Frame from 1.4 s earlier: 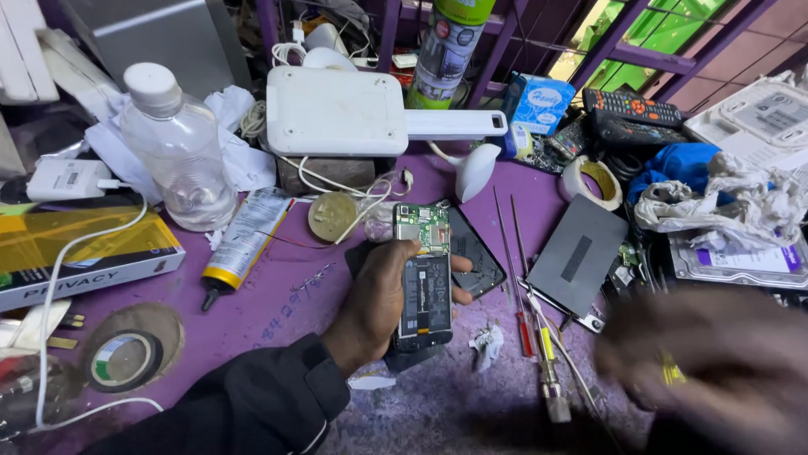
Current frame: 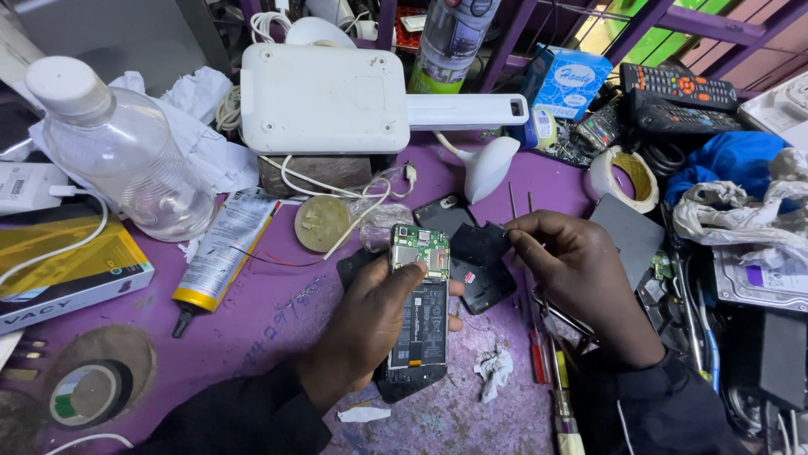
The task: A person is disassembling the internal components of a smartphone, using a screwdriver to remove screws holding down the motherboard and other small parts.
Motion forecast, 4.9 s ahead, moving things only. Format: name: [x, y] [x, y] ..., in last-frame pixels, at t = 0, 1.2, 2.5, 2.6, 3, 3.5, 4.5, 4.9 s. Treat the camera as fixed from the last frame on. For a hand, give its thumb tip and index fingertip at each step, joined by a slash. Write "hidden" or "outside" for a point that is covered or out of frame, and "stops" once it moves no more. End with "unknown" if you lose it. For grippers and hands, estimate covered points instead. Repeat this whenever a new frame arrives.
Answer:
opened smartphone with exposed battery: [418, 301] [437, 321] [436, 321] [436, 320] [440, 323] [442, 325] [442, 351] [442, 347]
black motherboard cover plate: [480, 243] [456, 276] [451, 276] [451, 275] [455, 279] [458, 283] [460, 311] [459, 303]
left hand: [422, 263]/[446, 262] [452, 311]/[461, 280] [442, 286]/[460, 280] [441, 285]/[462, 281] [442, 288]/[459, 294] [447, 292]/[458, 299] [470, 325]/[458, 321] [467, 318]/[461, 314]
right hand: [513, 235]/[503, 236] [488, 267]/[475, 263] [481, 272]/[477, 262] [482, 270]/[476, 260] [484, 274]/[468, 272] [485, 275]/[480, 280] [469, 290]/[477, 306] [485, 282]/[465, 292]

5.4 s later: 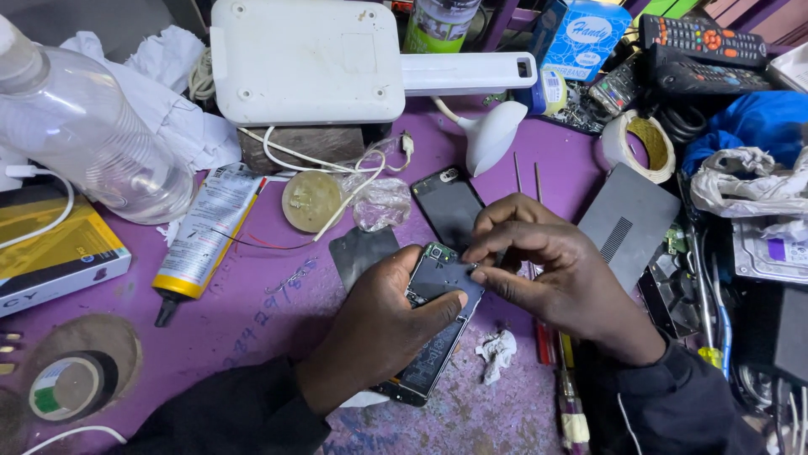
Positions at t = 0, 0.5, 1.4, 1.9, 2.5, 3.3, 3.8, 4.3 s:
opened smartphone with exposed battery: [432, 329] [428, 322] [426, 311] [421, 310] [419, 313] [423, 305] stops
black motherboard cover plate: [446, 281] [442, 272] [434, 261] [427, 259] [423, 260] [427, 259] stops
left hand: [462, 295]/[455, 286] [457, 296]/[453, 280] [445, 287]/[449, 264] [446, 274]/[447, 254] [435, 273]/[429, 267] [438, 274]/[434, 264] [441, 279]/[428, 275] [441, 278]/[418, 278]
right hand: [473, 278]/[465, 260] [471, 265]/[468, 261] [498, 236]/[495, 233] [471, 265]/[471, 260] [461, 264]/[463, 263] [465, 267]/[475, 260] [468, 267]/[481, 257] [466, 265]/[471, 263]

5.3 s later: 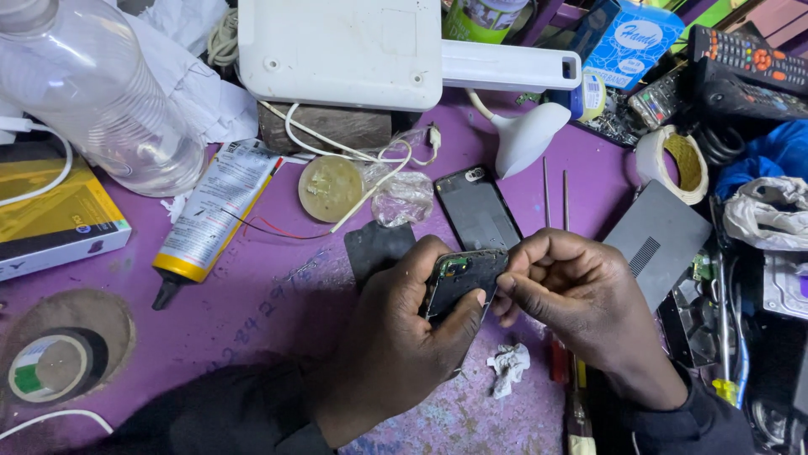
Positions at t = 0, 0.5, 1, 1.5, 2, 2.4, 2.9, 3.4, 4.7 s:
opened smartphone with exposed battery: [460, 307] [452, 329] [452, 331] [456, 330] [457, 332] [455, 332] [447, 353] [446, 352] [368, 277]
black motherboard cover plate: [465, 278] [455, 293] [454, 290] [458, 301] [461, 306] [460, 304] [454, 292] [451, 285] [405, 223]
left hand: [481, 296]/[456, 289] [485, 291]/[431, 308] [482, 287]/[428, 306] [489, 310]/[456, 311] [493, 318]/[462, 315] [499, 314]/[458, 318] [485, 308]/[458, 304] [480, 299]/[450, 300] [418, 252]/[398, 190]
right hand: [501, 283]/[507, 284] [493, 302]/[501, 299] [493, 296]/[503, 295] [500, 312]/[512, 305] [506, 322]/[520, 313] [507, 316]/[517, 309] [499, 308]/[507, 307] [500, 303]/[508, 284] [458, 340]/[453, 343]

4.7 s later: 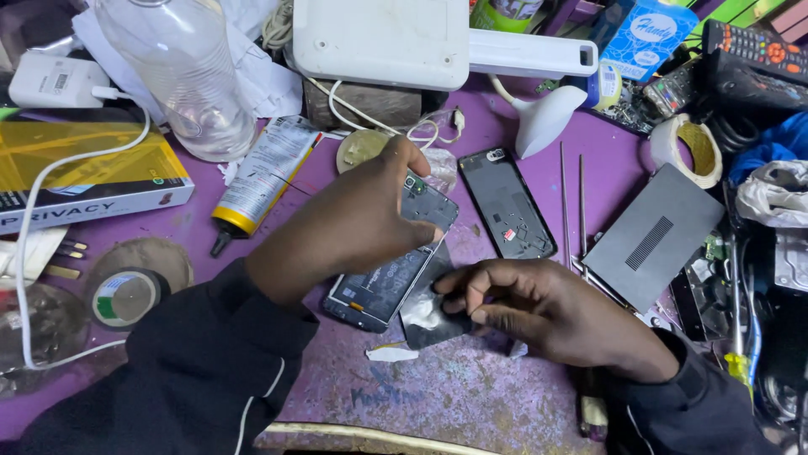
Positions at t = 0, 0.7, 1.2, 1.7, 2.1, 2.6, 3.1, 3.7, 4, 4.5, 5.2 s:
opened smartphone with exposed battery: [390, 257] [412, 283] [411, 286] [410, 297] [409, 297] [417, 299] [425, 300] [426, 297] [418, 301] [414, 304] [408, 306]
black motherboard cover plate: [425, 207] [453, 262] [450, 258] [450, 254] [450, 254] [463, 271] hidden hidden hidden hidden [454, 271]
left hand: [437, 234]/[420, 178] [437, 296]/[459, 237] [452, 288]/[455, 238] [446, 270]/[458, 235] [446, 271]/[454, 235] [452, 274]/[468, 264] [449, 279]/[460, 286] [451, 275]/[459, 280] [452, 280]/[461, 276] [460, 282]/[458, 276] [457, 292]/[465, 268]
right hand: [473, 315]/[468, 316] [489, 275]/[485, 269] [483, 296]/[475, 294] [466, 287]/[459, 290] [471, 291]/[459, 287] [488, 279]/[478, 273] [496, 270]/[492, 269] [493, 276]/[487, 275] [481, 299]/[474, 296] [473, 313]/[475, 298] [466, 303]/[469, 297]

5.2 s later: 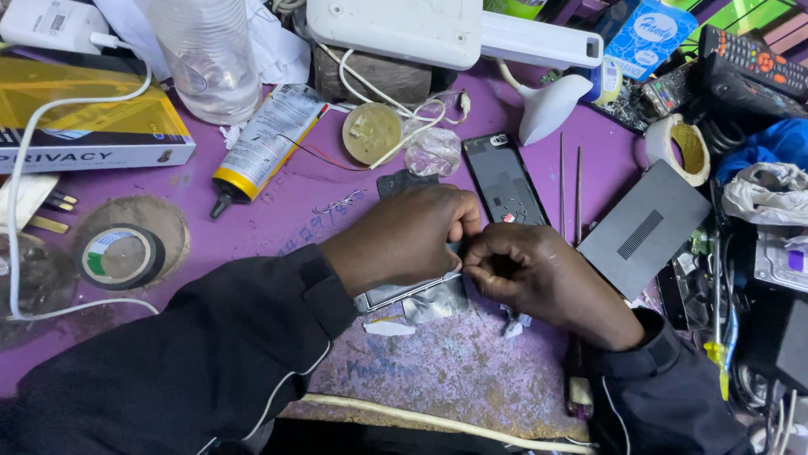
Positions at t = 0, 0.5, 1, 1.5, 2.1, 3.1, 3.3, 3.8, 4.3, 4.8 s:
long red-handled screwdriver: [562, 217] [562, 217] [562, 217] [562, 217] [562, 217] [562, 217] [562, 217] [562, 217] [562, 217] [599, 274]
right hand: [464, 279]/[468, 274] [474, 268]/[475, 259] [472, 270]/[471, 256] [476, 271]/[476, 263] [472, 275]/[473, 267] [464, 272]/[465, 263] [466, 271]/[465, 262] [524, 233]/[523, 215] [568, 333]/[558, 286] [571, 312]/[558, 300]

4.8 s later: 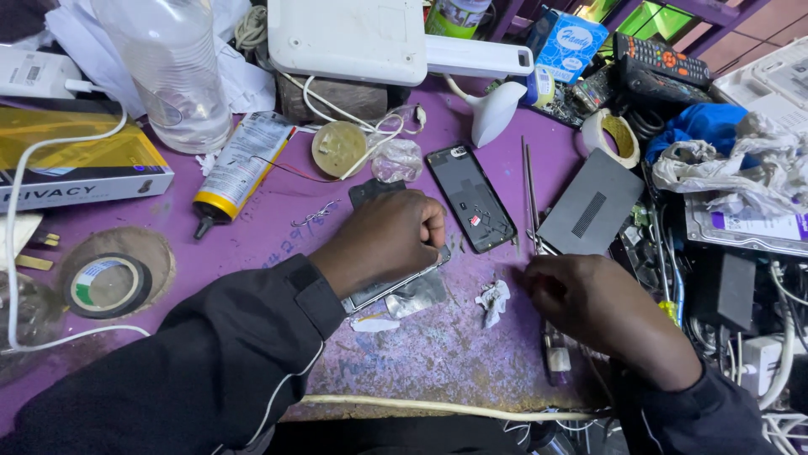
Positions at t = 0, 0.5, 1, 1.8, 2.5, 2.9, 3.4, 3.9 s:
opened smartphone with exposed battery: [395, 278] [391, 274] [388, 285] [386, 293] [384, 295] [384, 295] [384, 289] [371, 298]
long red-handled screwdriver: [530, 240] [553, 213] [584, 177] [546, 170] [544, 165] [546, 173] [557, 185] [553, 175]
left hand: [428, 253]/[432, 253] [430, 260]/[434, 253] [429, 262]/[444, 265] [429, 266]/[446, 269] [433, 267]/[446, 269] [431, 269]/[446, 268] [426, 260]/[445, 265] [470, 261]/[455, 252]

